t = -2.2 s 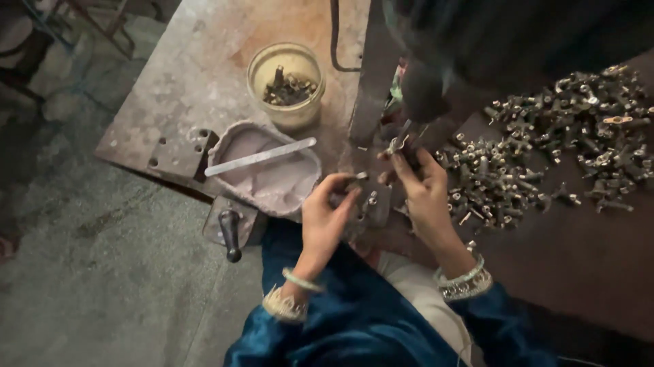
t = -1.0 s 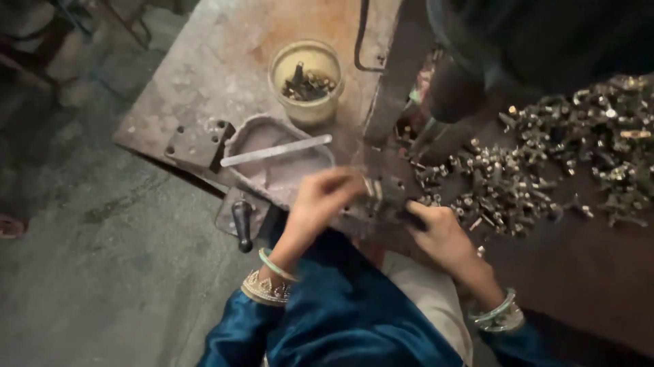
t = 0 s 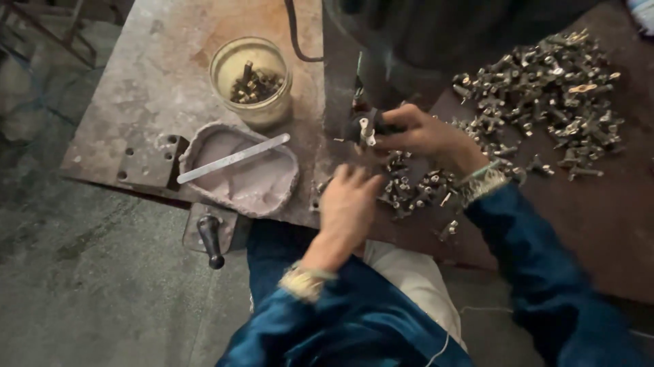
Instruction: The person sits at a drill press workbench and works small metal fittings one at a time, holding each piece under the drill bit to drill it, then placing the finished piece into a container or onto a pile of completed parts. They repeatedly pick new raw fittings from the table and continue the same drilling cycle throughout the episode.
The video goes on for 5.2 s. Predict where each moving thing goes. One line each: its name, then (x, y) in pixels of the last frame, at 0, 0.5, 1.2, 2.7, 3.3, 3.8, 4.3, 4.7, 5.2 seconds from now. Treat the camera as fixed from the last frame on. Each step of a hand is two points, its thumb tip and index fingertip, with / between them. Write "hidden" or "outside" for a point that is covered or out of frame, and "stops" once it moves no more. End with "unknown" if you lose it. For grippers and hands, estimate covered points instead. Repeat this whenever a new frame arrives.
dark holding jig with metal tip: (374, 127) (371, 128) (367, 129) (366, 140) (372, 137) (374, 137) (373, 137) (372, 135) (371, 143)
small metal fitting: (325, 186) (325, 186) (325, 186) (325, 186) (325, 186) (325, 186) (325, 186) (302, 180) (255, 149)
small metal fitting: hidden (386, 214) hidden (326, 183) stops
left hand: (370, 191)/(375, 175) (382, 207)/(380, 197) (375, 209)/(381, 193) (317, 219)/(316, 211) (343, 209)/(336, 201) (342, 212)/(339, 196) (341, 217)/(344, 198) (325, 196)/(325, 171) (323, 173)/(306, 135)

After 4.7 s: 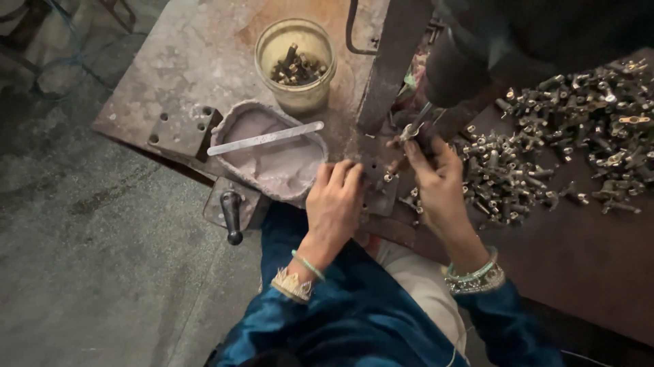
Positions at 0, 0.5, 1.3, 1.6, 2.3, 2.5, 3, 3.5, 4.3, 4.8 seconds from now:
dark holding jig with metal tip: (417, 137) (412, 144) (388, 184) (405, 160) (410, 128) (415, 131) (416, 124) (407, 139) (422, 137) (416, 137)
small metal fitting: (358, 171) (371, 147) hidden hidden hidden hidden hidden hidden hidden hidden
small metal fitting: hidden hidden hidden hidden hidden (409, 201) hidden hidden (368, 190) (368, 190)
left hand: (357, 191)/(362, 165) (371, 167)/(360, 126) (329, 144)/(328, 133) (393, 177)/(391, 154) (415, 195)/(415, 189) (411, 201)/(410, 192) (389, 223)/(409, 198) (393, 230)/(419, 204) (346, 204)/(353, 195) (299, 177)/(299, 175)
right hand: (411, 141)/(404, 131) (409, 149)/(402, 136) (414, 205)/(402, 179) (399, 178)/(401, 155) (408, 143)/(397, 134) (414, 149)/(402, 134) (411, 149)/(399, 139) (408, 148)/(398, 138) (412, 146)/(405, 131) (408, 144)/(402, 135)

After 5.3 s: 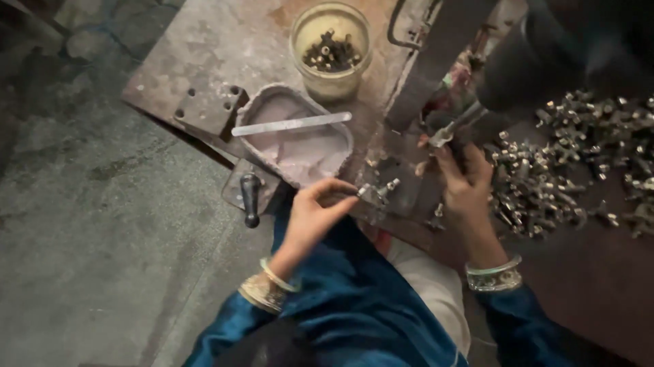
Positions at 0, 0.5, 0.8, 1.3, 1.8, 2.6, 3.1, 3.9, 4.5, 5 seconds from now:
dark holding jig with metal tip: (449, 143) (451, 147) (457, 141) (454, 146) (446, 153) (420, 184) (448, 147) (447, 142) (458, 133) (443, 143)
small metal fitting: (378, 162) (378, 162) (393, 161) (375, 194) hidden hidden hidden hidden hidden hidden
small metal fitting: (387, 189) (387, 189) (387, 189) (387, 189) (387, 189) (403, 154) (415, 130) (384, 171) stops
small metal fitting: hidden hidden hidden hidden hidden hidden hidden hidden (468, 221) (452, 223)
left hand: (353, 202)/(354, 191) (387, 210)/(386, 201) (391, 169)/(389, 147) (373, 201)/(370, 177) (402, 175)/(430, 142) (401, 187)/(400, 170) (430, 155)/(415, 123) (444, 202)/(457, 190) (451, 229)/(463, 200) (427, 222)/(450, 204)
right hand: (443, 146)/(438, 131) (443, 151)/(438, 137) (450, 145)/(443, 131) (444, 151)/(436, 141) (436, 168)/(431, 154) (413, 204)/(416, 187) (437, 157)/(436, 145) (436, 150)/(438, 138) (452, 149)/(436, 138) (443, 155)/(431, 139)

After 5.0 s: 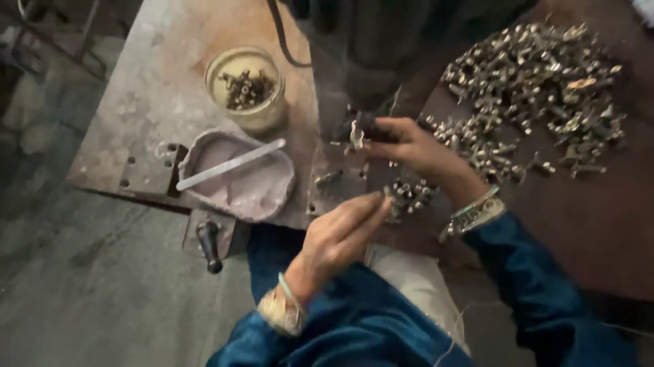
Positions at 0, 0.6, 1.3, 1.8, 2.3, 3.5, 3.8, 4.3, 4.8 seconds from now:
dark holding jig with metal tip: (365, 131) (368, 128) (370, 129) (375, 128) (369, 132) (367, 136) (382, 142) (360, 178) (370, 169)
small metal fitting: (327, 178) (327, 178) (327, 178) (327, 178) (327, 178) (326, 190) (337, 137) hidden hidden
small metal fitting: (389, 202) (360, 192) (326, 180) stops
left hand: (368, 208)/(378, 186) (381, 173)/(380, 169) (261, 189)/(263, 180) (268, 181)/(270, 172) (325, 216)/(321, 209) (323, 193)/(312, 171) (312, 147)/(283, 112) (332, 174)/(332, 157) (353, 184)/(347, 165)
right hand: (367, 143)/(355, 131) (367, 143)/(354, 129) (362, 141)/(356, 128) (373, 142)/(367, 132) (366, 135)/(356, 126) (366, 142)/(357, 132) (375, 148)/(367, 131) (358, 183)/(351, 167) (375, 187)/(377, 167)

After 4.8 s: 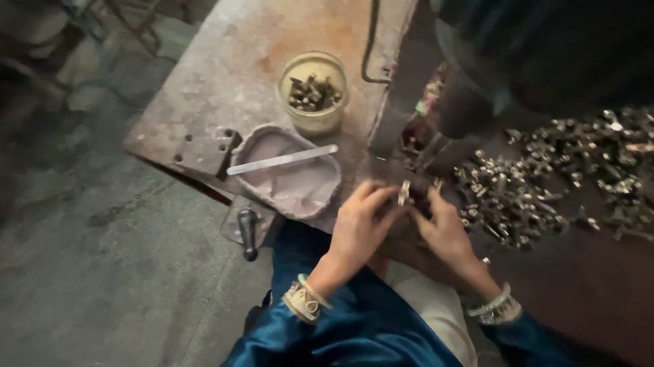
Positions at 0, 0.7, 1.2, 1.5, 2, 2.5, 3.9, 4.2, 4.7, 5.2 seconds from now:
dark holding jig with metal tip: (413, 195) (415, 152) (418, 151) (420, 152) (414, 149) (422, 159) (418, 159) (418, 162) (417, 162) (411, 189)
small metal fitting: (380, 198) (380, 198) (380, 198) (380, 198) (380, 198) (380, 198) (380, 198) (372, 197) (359, 194) hidden
small metal fitting: hidden hidden (429, 240) (419, 233) (401, 221) (383, 209) stops
left hand: (399, 207)/(397, 187) (444, 211)/(450, 202) (421, 239)/(427, 236) (390, 234)/(412, 209) (421, 206)/(421, 196) (302, 204)/(316, 186) (369, 218)/(360, 211) (370, 193)/(367, 181) (362, 203)/(353, 178) (355, 216)/(372, 193)
right hand: (411, 212)/(415, 194) (407, 164)/(400, 157) (419, 161)/(406, 152) (417, 169)/(403, 162) (412, 166)/(401, 151) (413, 168)/(407, 157) (414, 163)/(407, 151) (414, 166)/(406, 157) (411, 171)/(403, 164) (408, 210)/(408, 192)

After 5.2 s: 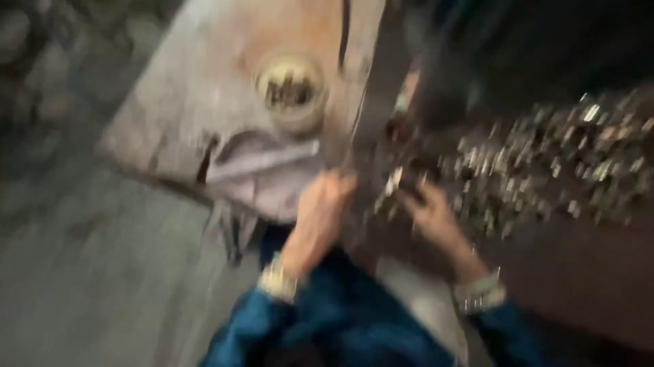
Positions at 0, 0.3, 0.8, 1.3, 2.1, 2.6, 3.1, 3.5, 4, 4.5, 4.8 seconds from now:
dark holding jig with metal tip: (403, 185) (396, 226) (373, 198) (375, 196) (373, 197) (389, 193) (411, 160) (406, 154) (401, 149) stops
small metal fitting: (379, 206) hidden hidden hidden hidden hidden (377, 152) (366, 174) (354, 197) (354, 197) hidden
small metal fitting: hidden hidden hidden hidden hidden hidden hidden hidden (393, 253) (388, 219) hidden
left hand: (347, 215)/(363, 191) (356, 192)/(359, 191) (294, 179)/(295, 158) (327, 204)/(327, 196) (317, 209)/(320, 187) (378, 206)/(368, 183) (384, 166)/(383, 141) (421, 176)/(399, 162) (391, 259)/(396, 247) (376, 246)/(400, 220) (366, 218)/(369, 204)
right hand: (401, 207)/(400, 188) (389, 242)/(395, 229) (382, 215)/(385, 203) (382, 216)/(378, 199) (382, 217)/(381, 204) (383, 202)/(380, 188) (402, 168)/(400, 156) (394, 167)/(394, 155) (402, 160)/(387, 152) stops

